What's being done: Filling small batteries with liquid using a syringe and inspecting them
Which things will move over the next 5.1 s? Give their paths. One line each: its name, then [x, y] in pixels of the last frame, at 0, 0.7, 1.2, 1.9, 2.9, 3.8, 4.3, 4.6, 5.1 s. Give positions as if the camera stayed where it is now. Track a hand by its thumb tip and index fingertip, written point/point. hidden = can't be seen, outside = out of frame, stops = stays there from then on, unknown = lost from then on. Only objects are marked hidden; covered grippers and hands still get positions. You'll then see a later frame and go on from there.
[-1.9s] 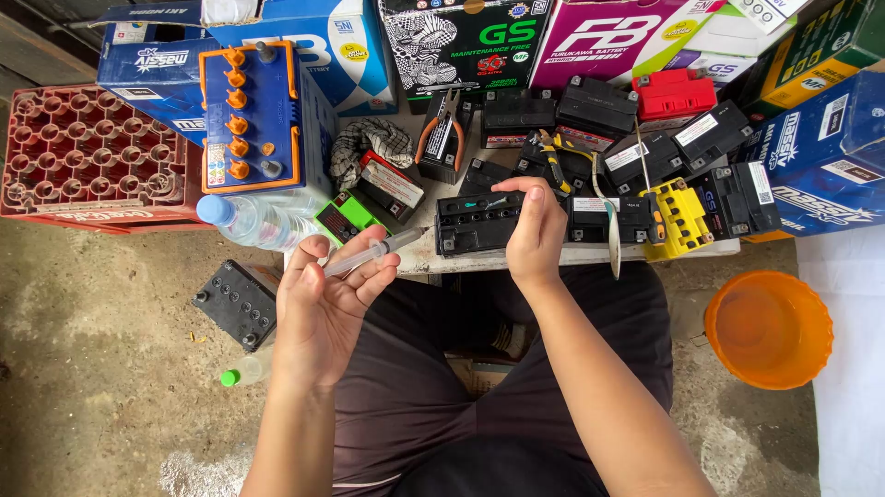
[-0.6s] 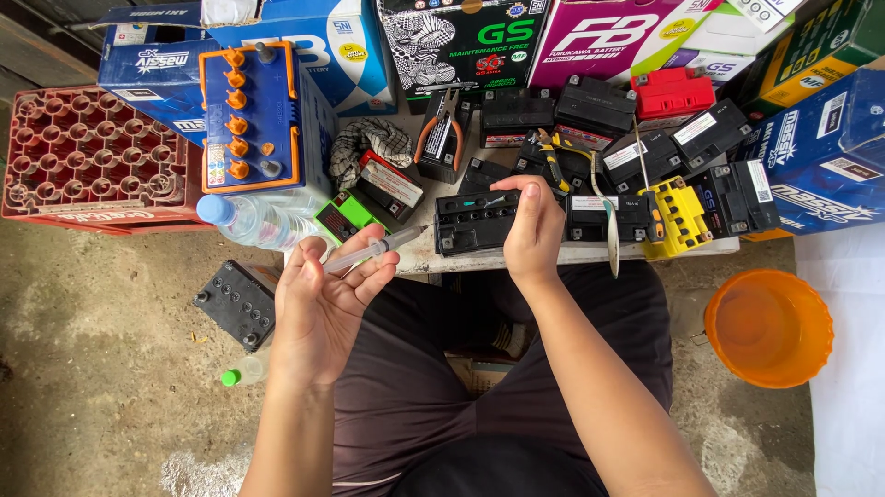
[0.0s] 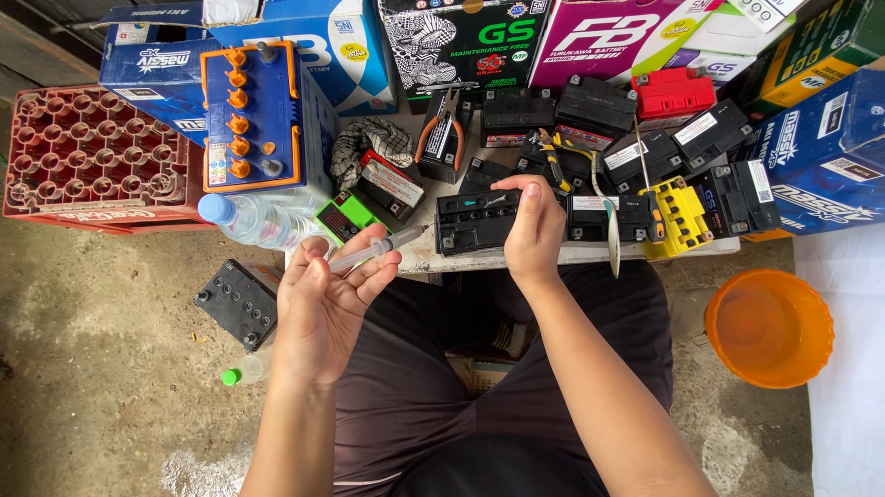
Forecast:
clear plastic syringe with needle: [379, 248] [386, 251] [394, 257] stops
left hand: [310, 262]/[314, 259] [325, 270]/[345, 227] [348, 280]/[360, 205] [366, 286]/[357, 230] [361, 280]/[355, 238] [364, 276]/[353, 243] stops

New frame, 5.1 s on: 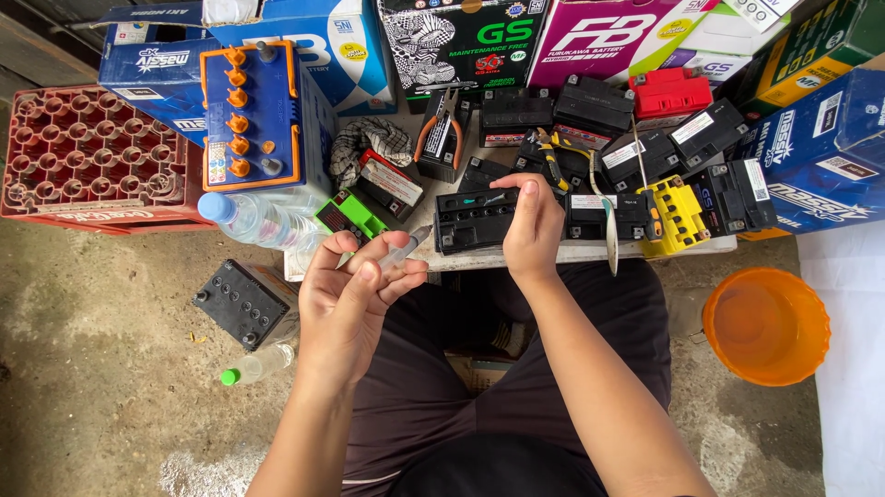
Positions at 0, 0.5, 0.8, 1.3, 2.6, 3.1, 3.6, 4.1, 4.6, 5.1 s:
clear plastic syringe with needle: [397, 255] [397, 256] [397, 254] [397, 253] [398, 251] [398, 252] [397, 252] [406, 254] [591, 313] [692, 354]
left hand: [366, 268]/[351, 244] [368, 266]/[349, 248] [368, 264]/[347, 249] [370, 263]/[343, 256] [377, 262]/[340, 263] [377, 261]/[339, 262] [375, 257]/[337, 258] [376, 271]/[360, 242] [587, 351]/[581, 298] [692, 376]/[688, 331]
right hand: [535, 184]/[497, 189] [534, 184]/[498, 188] [535, 183]/[497, 189] [535, 184]/[498, 189] [535, 183]/[497, 189] [535, 183]/[497, 188] [534, 184]/[499, 189] [537, 185]/[518, 173] [636, 329]/[579, 293] [703, 350]/[676, 339]

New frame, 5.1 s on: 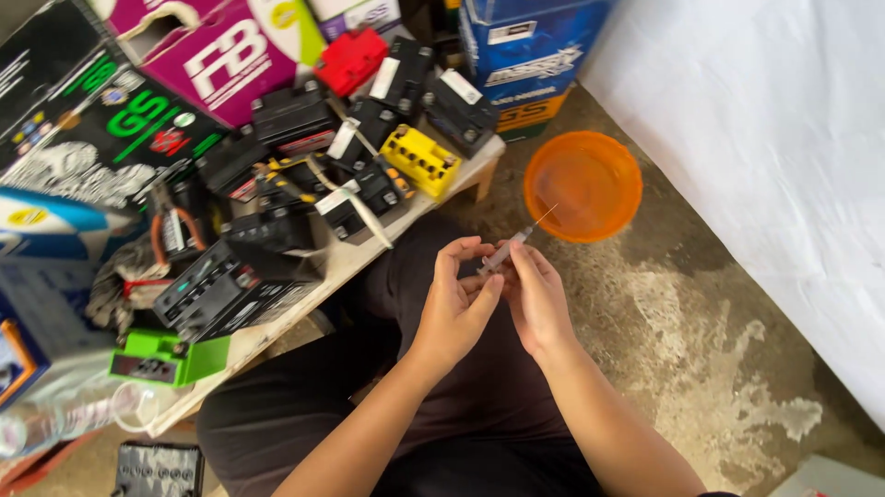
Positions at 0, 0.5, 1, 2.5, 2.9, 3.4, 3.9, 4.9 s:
clear plastic syringe with needle: [502, 254] [542, 228] [548, 224] [540, 218] [540, 217] [539, 217] stops
left hand: [497, 278]/[478, 240] [537, 241]/[526, 241] [544, 229]/[532, 233] [535, 230]/[524, 226] [535, 227]/[524, 222] [532, 230]/[522, 223] [531, 232]/[521, 225] [528, 241]/[516, 230]
right hand: [514, 242]/[498, 246] [544, 219]/[532, 230] [547, 215]/[525, 229] [542, 207]/[521, 221] [542, 203]/[521, 217] stops

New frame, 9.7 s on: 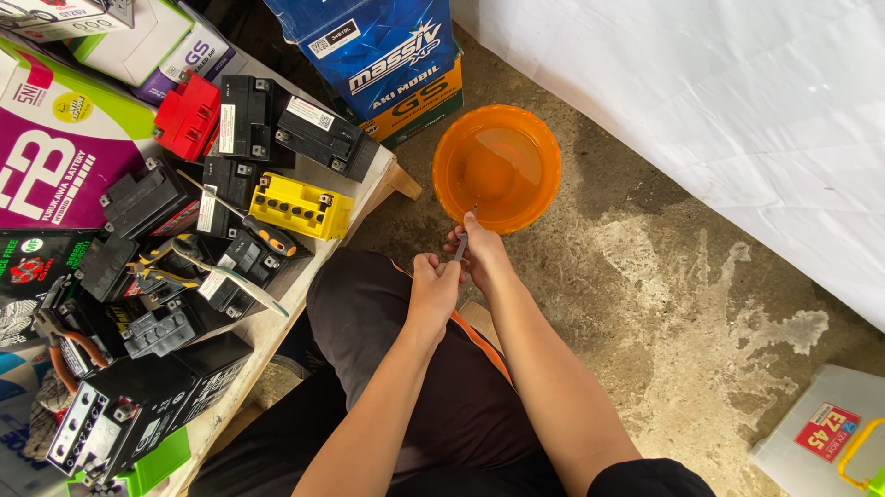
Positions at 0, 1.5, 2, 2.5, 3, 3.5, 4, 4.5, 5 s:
clear plastic syringe with needle: [465, 240] [359, 351] [259, 428] outside outside outside outside outside outside
left hand: [453, 267]/[442, 256] [349, 389]/[351, 352] outside/[258, 461] outside outside outside outside outside outside
right hand: [472, 213]/[458, 230] [353, 385]/[346, 313] [271, 459]/[246, 411] outside outside outside outside [167, 468]/[126, 444] [135, 363]/[132, 326]

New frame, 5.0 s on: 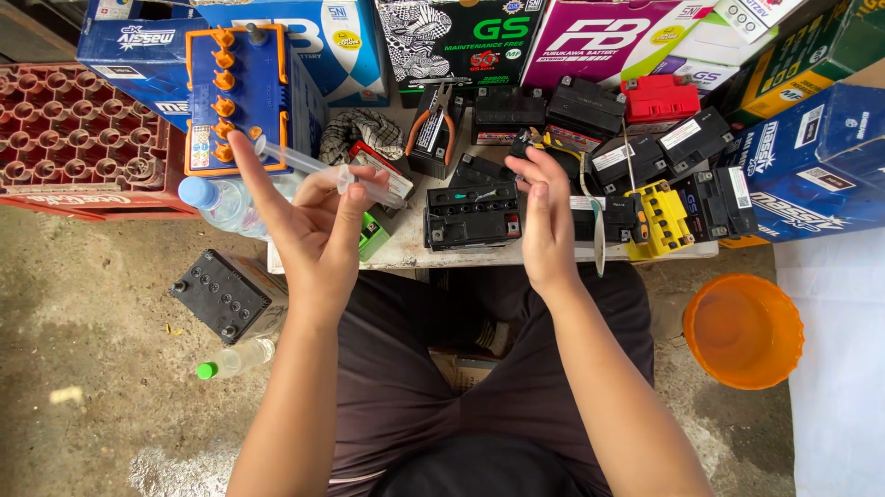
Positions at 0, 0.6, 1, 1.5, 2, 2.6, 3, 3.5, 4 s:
clear plastic syringe with needle: [339, 177] [360, 171] [367, 177] [361, 179] stops
left hand: [362, 189]/[239, 141] [379, 188]/[286, 131] [383, 191]/[294, 136] [377, 195]/[285, 138] [380, 197]/[291, 143] [382, 198]/[294, 147] stops
right hand: [538, 186]/[528, 154] [526, 188]/[491, 179] stops

